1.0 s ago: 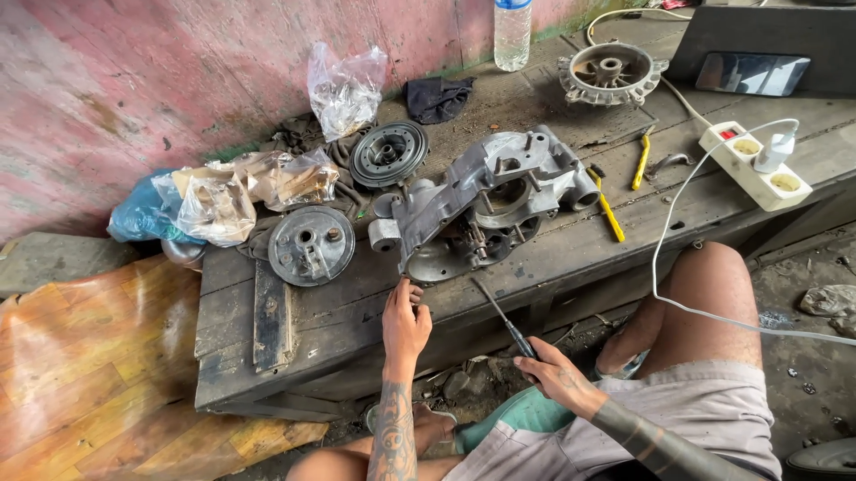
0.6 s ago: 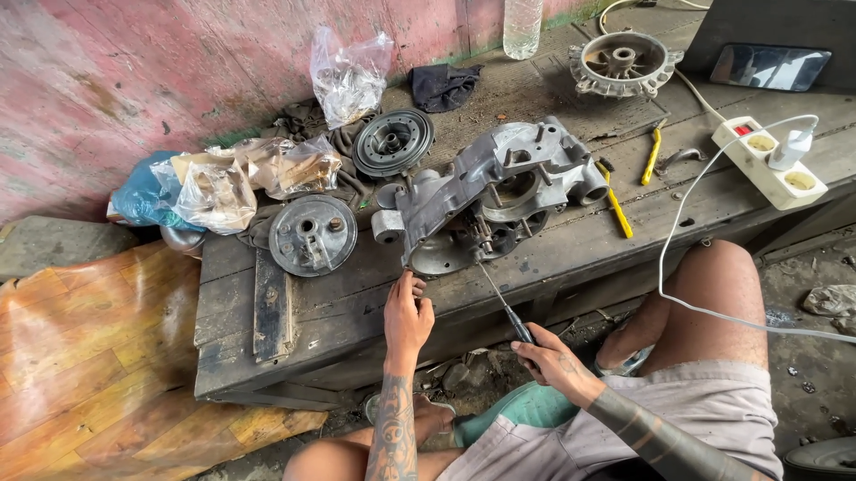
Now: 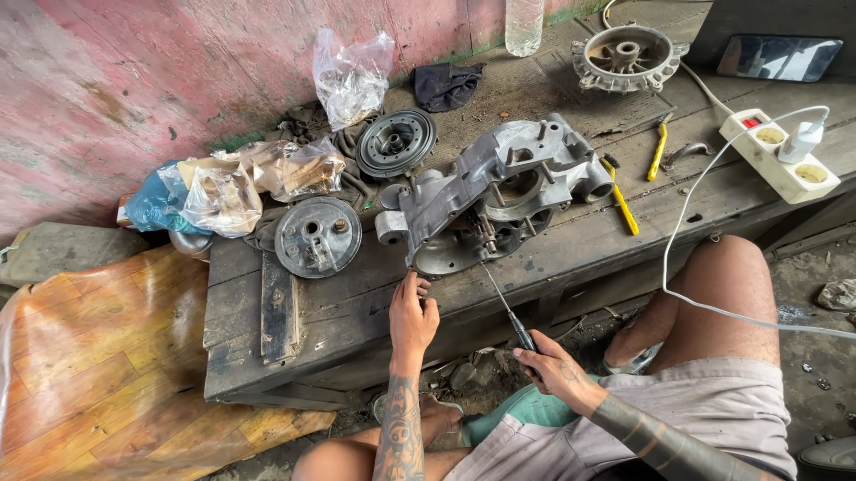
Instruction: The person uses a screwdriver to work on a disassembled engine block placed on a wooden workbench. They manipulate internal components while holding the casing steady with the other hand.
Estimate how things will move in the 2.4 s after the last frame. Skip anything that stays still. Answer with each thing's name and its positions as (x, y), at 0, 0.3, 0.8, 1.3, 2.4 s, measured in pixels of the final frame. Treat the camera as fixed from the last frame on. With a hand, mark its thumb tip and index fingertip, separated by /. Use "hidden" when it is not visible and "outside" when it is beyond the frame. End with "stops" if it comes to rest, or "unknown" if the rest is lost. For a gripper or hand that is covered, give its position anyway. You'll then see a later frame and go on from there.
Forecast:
black-handled screwdriver: (515, 322) (516, 319) (494, 297) (495, 296) (492, 281)
right hand: (515, 352)/(523, 355) (516, 347)/(522, 350) (500, 317)/(490, 310) (504, 316)/(497, 313) (499, 296)/(496, 301)

